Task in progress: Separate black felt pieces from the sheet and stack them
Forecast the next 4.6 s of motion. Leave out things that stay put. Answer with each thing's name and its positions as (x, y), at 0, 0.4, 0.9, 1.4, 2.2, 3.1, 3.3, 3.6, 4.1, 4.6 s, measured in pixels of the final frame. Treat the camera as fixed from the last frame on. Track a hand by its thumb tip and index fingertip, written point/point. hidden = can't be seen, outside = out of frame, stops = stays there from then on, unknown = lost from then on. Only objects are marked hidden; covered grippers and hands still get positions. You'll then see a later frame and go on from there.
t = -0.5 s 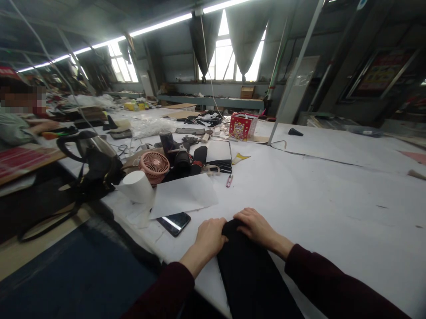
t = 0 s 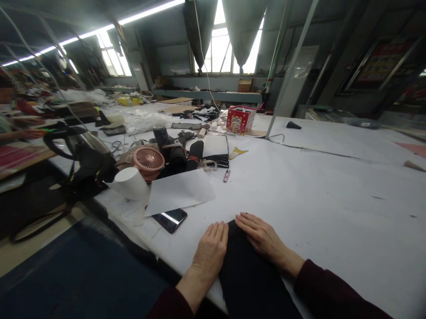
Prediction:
stack of black felt pieces: (250, 276) (254, 279) (250, 268) (247, 262) outside outside outside outside outside outside
left hand: (220, 239)/(228, 225) (218, 247)/(229, 230) (217, 232)/(220, 214) (221, 226)/(215, 227) (194, 291)/(198, 248) outside outside outside/(124, 304) outside outside
right hand: (247, 231)/(234, 222) (240, 221)/(231, 217) (256, 233)/(260, 212) (234, 297)/(245, 248) outside/(228, 297) outside/(196, 301) outside/(192, 302) unknown

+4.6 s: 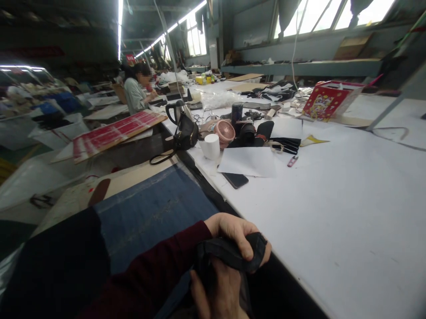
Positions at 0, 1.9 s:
stack of black felt pieces: (228, 254) (212, 222)
right hand: (197, 278)/(208, 253) (214, 243)/(226, 213)

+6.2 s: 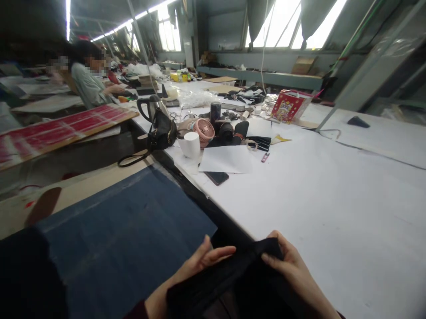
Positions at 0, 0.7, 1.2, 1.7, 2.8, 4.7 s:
stack of black felt pieces: (230, 276) (271, 267) (283, 233) (283, 220) (281, 215) (256, 209)
left hand: (212, 237)/(228, 243) (241, 284)/(238, 230) (259, 207)/(258, 207) (262, 199)/(255, 199) (258, 203)/(254, 203) (241, 203)/(237, 204)
right hand: (261, 254)/(269, 253) (305, 249)/(311, 254) (328, 225)/(317, 218) (309, 217)/(300, 211) (310, 221)/(305, 218) (287, 218)/(275, 202)

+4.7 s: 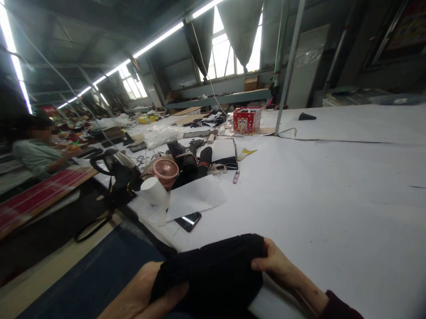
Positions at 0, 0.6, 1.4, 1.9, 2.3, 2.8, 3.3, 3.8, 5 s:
stack of black felt pieces: (212, 275) (216, 268) (223, 253) (226, 240) (244, 251) (252, 252) (256, 254) (255, 253) (259, 257)
left hand: (180, 285)/(185, 278) (181, 255)/(187, 252) (195, 240)/(200, 237) (229, 270)/(236, 239) (264, 288)/(271, 269) (230, 226)/(222, 206) (239, 228)/(235, 213) (235, 227)/(240, 214) (249, 228)/(245, 201)
right hand: (252, 270)/(240, 246) (246, 263)/(244, 251) (249, 247)/(249, 237) (255, 215)/(247, 222) (255, 248)/(250, 235) (268, 250)/(262, 237) (254, 221)/(248, 203) (256, 219)/(245, 212) (278, 259)/(282, 236)

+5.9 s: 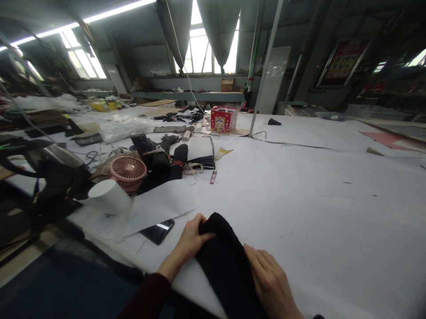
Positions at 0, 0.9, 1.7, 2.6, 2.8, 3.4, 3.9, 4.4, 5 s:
stack of black felt pieces: (226, 264) (234, 256) (228, 258) (221, 255) (221, 255) (220, 257) (224, 264) (221, 261) (226, 262)
left hand: (213, 234)/(207, 228) (209, 236)/(202, 220) (191, 247)/(197, 236) (247, 251)/(251, 258) (255, 248)/(245, 256) (258, 250)/(247, 235) stops
right hand: (256, 264)/(243, 247) outside/(255, 288) (245, 298)/(240, 283) (246, 300)/(262, 274) (238, 301)/(254, 272) outside/(255, 295) (266, 273)/(260, 275) (261, 288)/(267, 296) (262, 249)/(260, 243)

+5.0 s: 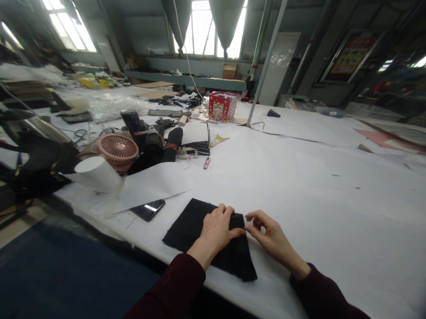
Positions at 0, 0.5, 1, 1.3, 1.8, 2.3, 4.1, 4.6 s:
stack of black felt pieces: (212, 237) (218, 239) (220, 242) (219, 243) (213, 248) (202, 240) (203, 234) (220, 234)
left hand: (244, 228)/(234, 215) (257, 291)/(240, 240) (254, 309)/(246, 247) (227, 274)/(240, 247) (220, 286)/(231, 264) (197, 247)/(200, 232) (218, 250)/(213, 241) (225, 240)/(214, 213)
right hand: (247, 226)/(245, 221) (260, 235)/(239, 210) (252, 233)/(248, 231) (248, 230)/(246, 225) (245, 246)/(237, 240) (230, 231)/(227, 231) (239, 237)/(237, 226) (244, 235)/(233, 224)

